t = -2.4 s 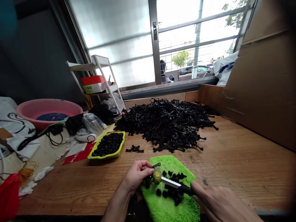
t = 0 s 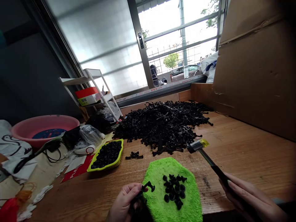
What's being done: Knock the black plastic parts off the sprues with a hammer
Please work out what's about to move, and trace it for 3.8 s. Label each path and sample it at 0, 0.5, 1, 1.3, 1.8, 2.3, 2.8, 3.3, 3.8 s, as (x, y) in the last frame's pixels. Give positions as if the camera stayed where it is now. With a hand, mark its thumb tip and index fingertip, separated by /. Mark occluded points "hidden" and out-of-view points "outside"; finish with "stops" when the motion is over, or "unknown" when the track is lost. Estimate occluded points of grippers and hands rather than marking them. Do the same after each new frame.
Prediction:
hammer with yellow head and black handle: (216, 169) (181, 191) (208, 163) (210, 162) (208, 163) (207, 164) (202, 166) (192, 169) hidden
black plastic sprue: (143, 192) (150, 195) (142, 177) (146, 165) (155, 162) (157, 164) (156, 164) stops
left hand: (143, 186)/(145, 190) (151, 189)/(153, 197) (140, 183)/(139, 173) (148, 169)/(143, 165) (158, 162)/(154, 164) (161, 163)/(156, 166) (161, 163)/(153, 163) stops
right hand: (228, 179)/(212, 172) (197, 199)/(191, 201) (214, 170)/(210, 179) (218, 172)/(216, 179) (215, 172)/(212, 179) (214, 174)/(210, 180) (213, 177)/(205, 178) (204, 184)/(195, 183) unknown

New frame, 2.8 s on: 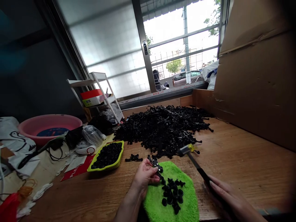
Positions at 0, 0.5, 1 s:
hammer with yellow head and black handle: (201, 171) (191, 173) hidden
right hand: (211, 183)/(203, 183) (202, 189)/(194, 188) unknown

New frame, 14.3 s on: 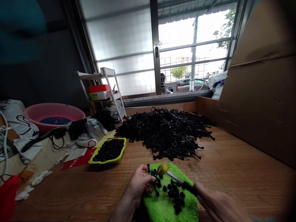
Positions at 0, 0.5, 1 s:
hammer with yellow head and black handle: hidden (192, 181) (198, 175)
black plastic sprue: (154, 179) (153, 177) (156, 167)
left hand: (155, 179)/(150, 173) (154, 174)/(148, 171) (157, 163)/(152, 162)

